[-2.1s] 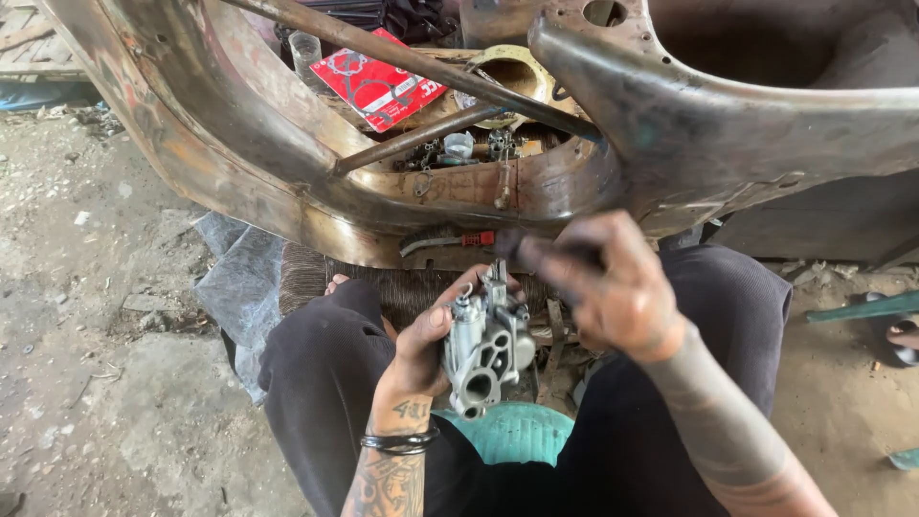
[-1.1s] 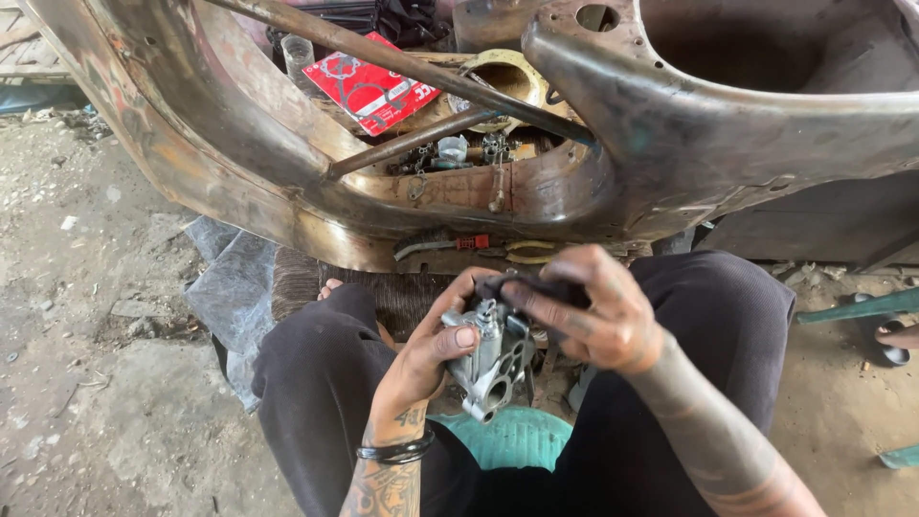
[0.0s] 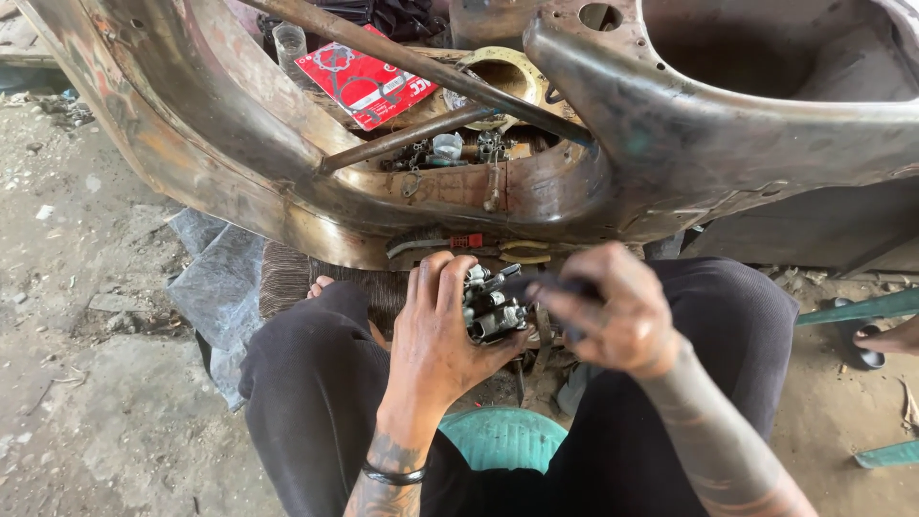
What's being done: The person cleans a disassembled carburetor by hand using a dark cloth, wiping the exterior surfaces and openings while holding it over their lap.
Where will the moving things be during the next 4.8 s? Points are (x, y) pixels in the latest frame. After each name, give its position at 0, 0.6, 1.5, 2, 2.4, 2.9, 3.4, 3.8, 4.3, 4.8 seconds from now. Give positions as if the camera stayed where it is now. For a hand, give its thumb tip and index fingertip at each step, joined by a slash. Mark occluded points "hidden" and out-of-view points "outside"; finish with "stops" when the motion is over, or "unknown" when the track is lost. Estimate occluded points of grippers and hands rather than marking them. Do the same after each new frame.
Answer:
silver metal carburetor: (491, 304) (505, 330) (515, 360) (520, 368) (520, 375) (517, 395) (513, 389) (515, 387) (517, 392) (527, 391)
dark cloth: (553, 296) (610, 258) (571, 341) (583, 307) (586, 306) (593, 357) (572, 344) (575, 330) (590, 355) (568, 322)
left hand: (520, 335)/(472, 261) (537, 362)/(498, 295) (553, 403)/(477, 344) (539, 416)/(498, 357) (501, 417)/(495, 350) (473, 429)/(483, 362) (548, 453)/(469, 438) (475, 426)/(478, 400) (478, 428)/(481, 362) (505, 422)/(500, 360)
right hand: (581, 339)/(535, 300) (622, 238)/(592, 251) (589, 338)/(540, 342) (607, 300)/(566, 301) (587, 295)/(569, 299) (630, 362)/(578, 358) (590, 334)/(544, 337) (575, 319)/(556, 321) (605, 340)/(570, 347) (593, 310)/(551, 311)

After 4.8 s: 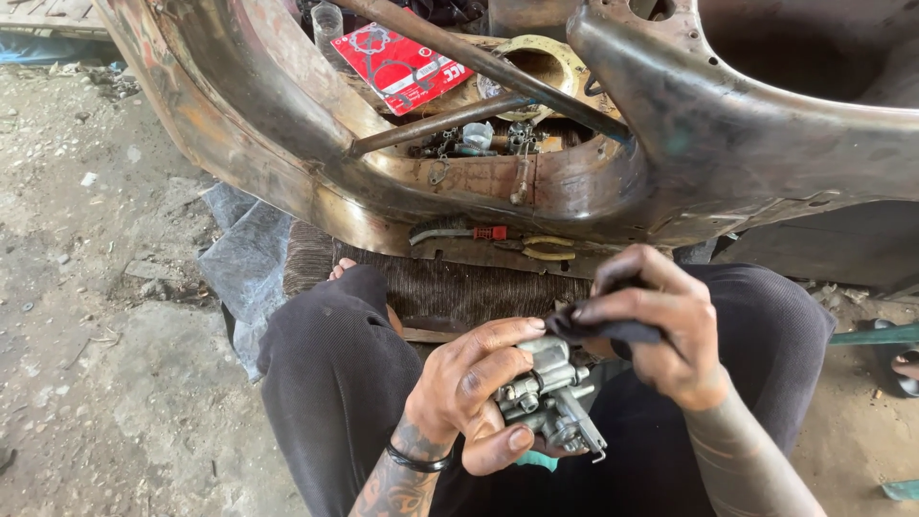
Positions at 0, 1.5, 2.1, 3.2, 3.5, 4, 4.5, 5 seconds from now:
silver metal carburetor: (549, 395) (545, 389) (545, 386) (557, 420) (536, 420) (502, 403) (478, 362) (441, 310)
dark cloth: (596, 327) (615, 363) (619, 358) (598, 348) (577, 375) (588, 336) (559, 372) (548, 292)
left hand: (524, 424)/(522, 361) (504, 420)/(510, 354) (506, 419)/(513, 351) (491, 503)/(503, 402) (483, 468)/(466, 459) (541, 487)/(410, 397) (453, 426)/(408, 306) (391, 349)/(386, 249)
right hand: (624, 316)/(578, 315) (644, 346)/(588, 351) (640, 330)/(590, 343) (611, 327)/(567, 336) (613, 364)/(560, 361) (612, 312)/(569, 325) (580, 375)/(538, 360) (571, 290)/(532, 288)

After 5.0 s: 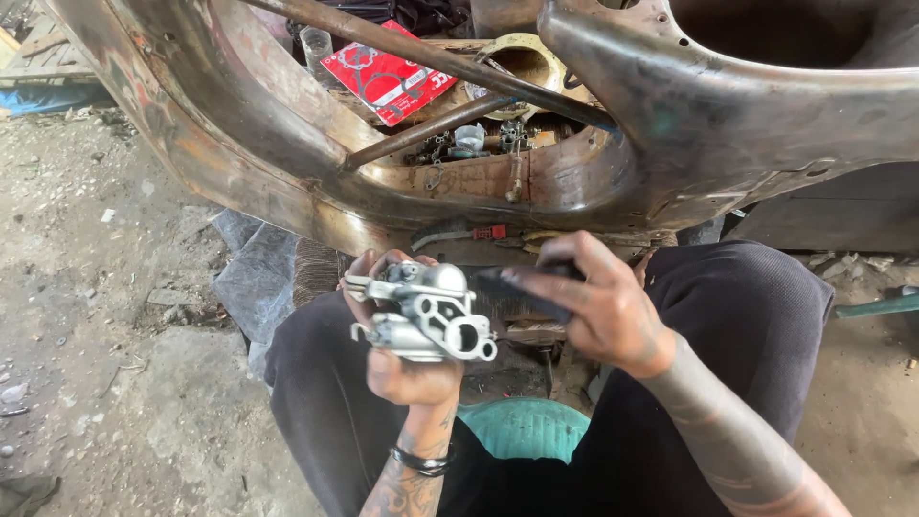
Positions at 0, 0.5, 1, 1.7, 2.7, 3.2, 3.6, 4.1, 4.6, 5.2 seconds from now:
silver metal carburetor: (424, 313) (424, 303) (463, 297) (492, 316) (486, 293) (467, 282) (442, 284) (426, 283) (436, 288) (445, 291)
dark cloth: (528, 287) (531, 312) (500, 334) (504, 324) (496, 307) (484, 310) (512, 328) (528, 281) (471, 323) (471, 321)
left hand: (375, 355)/(366, 258) (348, 306)/(399, 237) (408, 264)/(480, 254) (461, 275)/(497, 265) (448, 261)/(459, 258) (420, 259)/(412, 263) (396, 270)/(402, 255) (375, 267)/(392, 267) (402, 279)/(426, 268) (403, 266)/(423, 257)
right hand: (551, 283)/(512, 284) (537, 325)/(498, 301) (516, 346)/(479, 340) (534, 349)/(494, 334) (522, 323)/(487, 313) (515, 332)/(476, 319) (523, 336)/(491, 329) (546, 289)/(528, 293) (484, 341)/(458, 326) (499, 344)/(462, 326)

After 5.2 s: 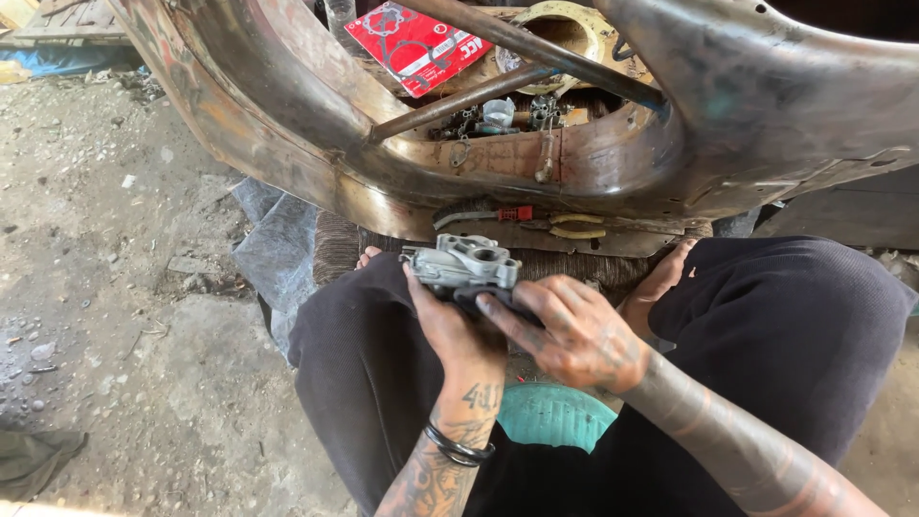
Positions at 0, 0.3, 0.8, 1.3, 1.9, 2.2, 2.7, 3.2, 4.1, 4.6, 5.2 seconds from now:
silver metal carburetor: (464, 269) (481, 268) (481, 267) (483, 276) (498, 284) (464, 275) (451, 285) (460, 301) (472, 326) (479, 325) (484, 320)
dark cloth: (492, 302) (512, 307) (537, 281) (530, 308) (581, 279) (535, 318) (540, 323) (534, 340) (564, 329) (570, 336) (566, 327)
left hand: (422, 240)/(442, 232) (465, 252)/(431, 245) (492, 297)/(417, 255) (423, 257)/(443, 249) (452, 255)/(469, 251) (415, 261)/(424, 255) (394, 289)/(398, 279) (429, 324)/(424, 294) (477, 358)/(455, 312) (488, 368)/(467, 317) (495, 344)/(474, 299)
right hand: (521, 326)/(482, 306) (519, 325)/(490, 314) (549, 290)/(515, 278) (564, 365)/(523, 315) (606, 310)/(558, 271) (539, 319)/(511, 308) (538, 314)/(505, 304) (531, 326)/(499, 311) (577, 311)/(530, 314) (577, 318)/(537, 323) (599, 338)/(530, 324)

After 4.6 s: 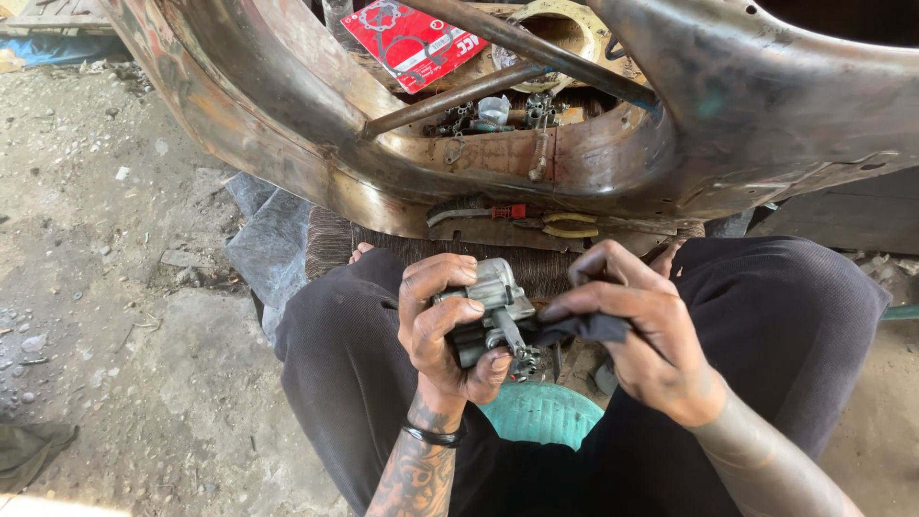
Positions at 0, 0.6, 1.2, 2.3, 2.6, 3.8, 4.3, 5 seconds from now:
silver metal carburetor: (490, 316) (495, 311) (492, 308) (492, 312) (467, 316) (470, 315) (458, 322) (474, 334)
dark cloth: (580, 329) (574, 321) (569, 314) (565, 328) (594, 290) (567, 339) (578, 315) (549, 355)
left hand: (499, 358)/(477, 308) (506, 335)/(484, 290) (498, 316)/(482, 280) (506, 337)/(486, 295) (465, 340)/(446, 293) (442, 340)/(438, 293) (419, 349)/(418, 302) (475, 380)/(456, 324)
right hand: (587, 310)/(546, 316) (606, 332)/(539, 316) (601, 326)/(530, 317) (549, 366)/(531, 328) (621, 287)/(572, 277) (580, 335)/(544, 316) (591, 300)/(564, 297) (544, 360)/(534, 367)

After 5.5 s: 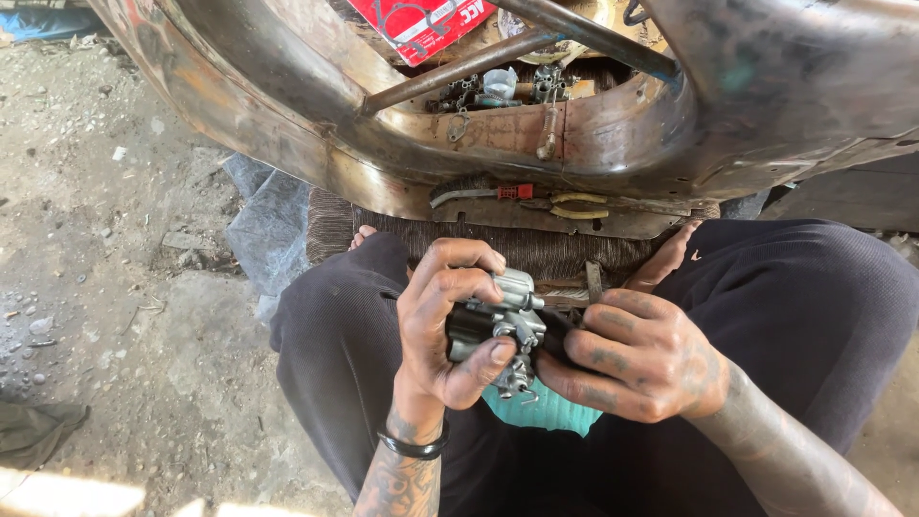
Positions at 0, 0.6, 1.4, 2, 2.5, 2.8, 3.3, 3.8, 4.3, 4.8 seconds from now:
silver metal carburetor: (498, 329) (486, 318) (484, 309) (489, 303) (498, 294) (483, 304) (492, 306) (498, 308) (496, 294) (494, 295)
dark cloth: (557, 340) (596, 372) (586, 353) (560, 359) (573, 345) (622, 281) (606, 333) (585, 362) (585, 315) (573, 365)
left hand: (505, 344)/(497, 295) (453, 334)/(455, 284) (460, 325)/(457, 279) (458, 301)/(456, 272) (477, 285)/(475, 259) (438, 312)/(442, 271) (476, 334)/(458, 284) (487, 337)/(470, 287) (487, 312)/(463, 267) (477, 313)/(460, 272)
right hand: (544, 357)/(547, 364) (595, 365)/(578, 350) (584, 345)/(586, 319) (538, 352)/(537, 334) (572, 331)/(549, 309) (632, 276)/(589, 249) (569, 355)/(570, 290) (586, 361)/(541, 335) (565, 313)/(554, 283) (539, 353)/(530, 321)

